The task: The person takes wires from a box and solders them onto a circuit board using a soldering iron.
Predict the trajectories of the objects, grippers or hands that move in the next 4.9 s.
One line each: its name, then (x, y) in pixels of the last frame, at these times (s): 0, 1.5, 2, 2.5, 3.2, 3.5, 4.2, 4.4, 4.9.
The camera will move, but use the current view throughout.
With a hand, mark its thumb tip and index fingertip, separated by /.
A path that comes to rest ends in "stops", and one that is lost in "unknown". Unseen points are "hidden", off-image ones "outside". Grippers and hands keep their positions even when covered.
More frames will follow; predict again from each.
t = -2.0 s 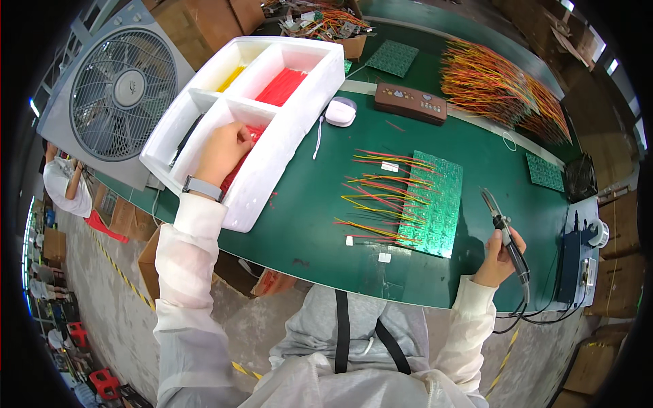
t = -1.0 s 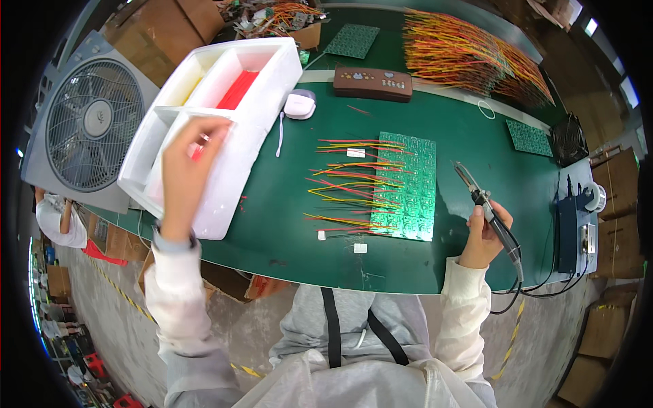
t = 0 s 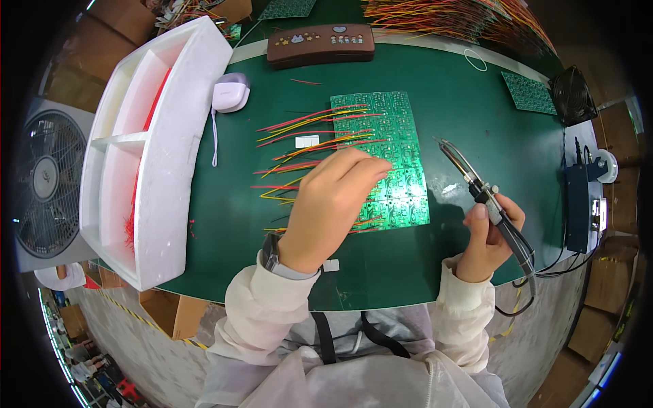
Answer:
soldering iron: (488, 200) (473, 209) (471, 208) (473, 200) (473, 197) (472, 202) (474, 202) (491, 197) (456, 201)
short red wire: (389, 171) (379, 170) (378, 170) (380, 170) (380, 170) hidden hidden hidden (369, 168)
left hand: (376, 174)/(379, 167) (376, 173)/(376, 166) (375, 172)/(376, 165) (375, 174)/(379, 166) (376, 173)/(379, 167) (375, 174)/(379, 168) (374, 175)/(378, 168) (376, 173)/(379, 167) (119, 179)/(120, 169)
right hand: (476, 206)/(497, 196) (464, 216)/(486, 204) (461, 213)/(481, 203) (465, 205)/(481, 197) (466, 203)/(482, 195) (464, 207)/(481, 198) (467, 207)/(486, 197) (488, 203)/(500, 194) (456, 206)/(467, 192)

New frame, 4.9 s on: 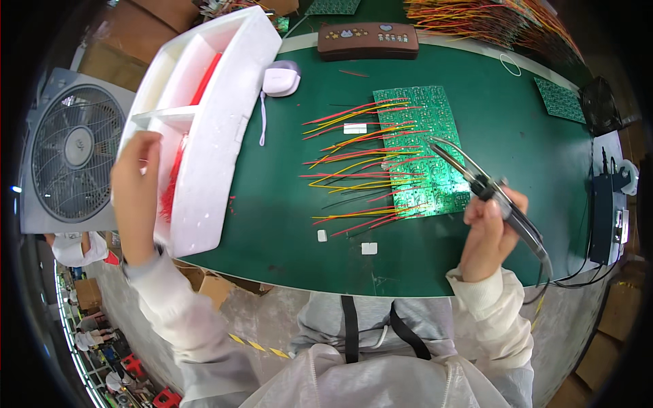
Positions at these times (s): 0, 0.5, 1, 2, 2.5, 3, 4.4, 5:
soldering iron: (492, 194) (479, 183) (485, 180) (506, 200) (507, 208) (508, 223) (508, 232) (510, 226)
short red wire: hidden (176, 154) (226, 155) (413, 176) (428, 183) (430, 187) stops
left hand: (160, 147)/(162, 138) (177, 155)/(175, 156) (220, 227)/(216, 223) (397, 181)/(397, 174) (414, 190)/(419, 181) stops
right hand: (492, 199)/(502, 187) (467, 185)/(482, 173) (478, 182)/(489, 172) (495, 205)/(514, 193) (496, 216)/(517, 205) (503, 231)/(524, 220) (493, 237)/(514, 225) (493, 230)/(513, 217)

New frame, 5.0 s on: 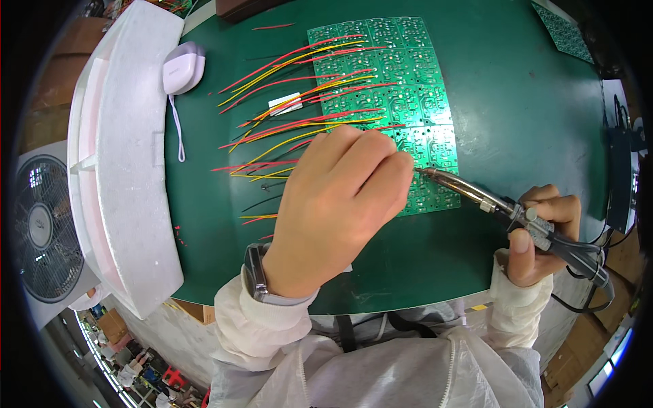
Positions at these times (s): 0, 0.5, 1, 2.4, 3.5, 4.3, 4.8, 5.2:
soldering iron: (531, 223) (529, 224) (528, 221) (521, 219) (558, 177) (558, 166) (553, 160) (557, 169)
short red wire: (416, 169) (419, 169) (420, 168) (421, 169) hidden (379, 157) stops
left hand: (385, 169)/(397, 167) (381, 172)/(397, 166) (382, 171)/(398, 165) (383, 172)/(396, 164) (391, 173)/(392, 161) (128, 201)/(124, 191) (121, 181)/(118, 181) (152, 235)/(144, 236)
right hand: (509, 233)/(534, 206) (508, 235)/(535, 212) (519, 234)/(541, 210) (517, 235)/(540, 208) (547, 187)/(569, 178) (555, 173)/(569, 154) (556, 173)/(559, 159) (561, 179)/(560, 166)

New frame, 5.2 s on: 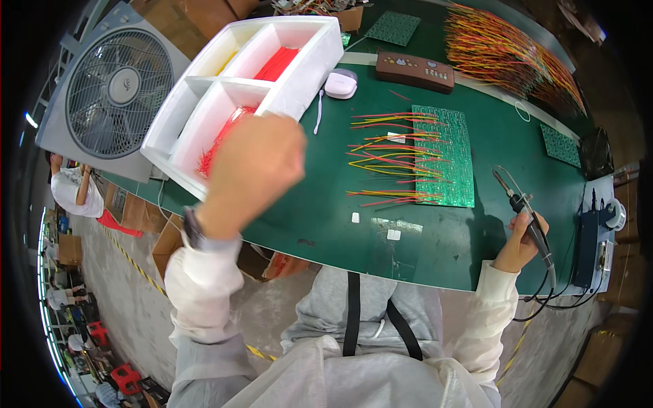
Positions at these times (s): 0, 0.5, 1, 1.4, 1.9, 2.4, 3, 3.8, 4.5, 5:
soldering iron: (523, 210) (521, 207) (519, 208) (516, 208) (509, 212) (499, 249) stops
short red wire: hidden (321, 176) (329, 172) (363, 182) (406, 195) (445, 209) stops
left hand: (292, 150)/(295, 145) (313, 173)/(314, 165) (325, 172)/(324, 167) (436, 211)/(443, 203) (431, 206)/(439, 200) stops
right hand: (524, 212)/(527, 212) (522, 214)/(524, 210) (520, 214)/(525, 213) (520, 212)/(523, 210) (508, 219)/(519, 214) (494, 256)/(512, 251) stops

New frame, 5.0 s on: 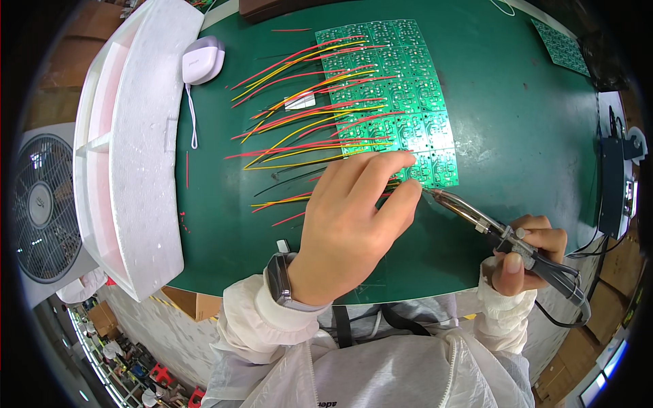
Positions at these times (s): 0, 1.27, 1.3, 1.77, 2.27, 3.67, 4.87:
soldering iron: (512, 244) (517, 236) (517, 236) (518, 232) stops
right hand: (505, 259)/(528, 237) (519, 250)/(534, 227) (518, 249)/(533, 226) (519, 245)/(531, 225) (525, 244)/(533, 225) (513, 250)/(532, 226) (517, 246)/(530, 225)

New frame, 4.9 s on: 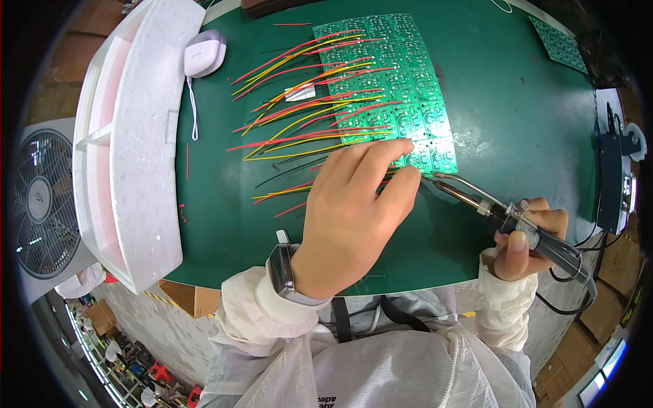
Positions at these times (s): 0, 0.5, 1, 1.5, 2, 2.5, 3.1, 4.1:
soldering iron: (513, 221) (520, 227) (543, 201) (539, 189) (535, 191) (531, 205) (527, 212) (530, 117)
green circuit board with wires: (387, 95) (387, 95) (386, 96) (400, 140) (410, 146) stops
short red wire: (369, 107) (369, 107) (369, 107) (381, 156) (393, 163) stops
short red wire: (421, 175) hidden hidden hidden (400, 240) stops
short red wire: (188, 161) (188, 161) (188, 161) (188, 161) (188, 148) hidden hidden (422, 77)
left hand: (398, 183)/(407, 175) (398, 183)/(407, 175) (403, 183)/(407, 178) (417, 233)/(422, 231) (190, 155)/(181, 145) (185, 154)/(185, 158) (191, 154)/(187, 158) (410, 84)/(408, 75)
right hand: (517, 236)/(529, 217) (518, 241)/(532, 223) (552, 213)/(551, 207) (544, 192)/(544, 195) (539, 194)/(543, 195) (537, 215)/(540, 203) (532, 221)/(537, 207) (521, 120)/(538, 117)

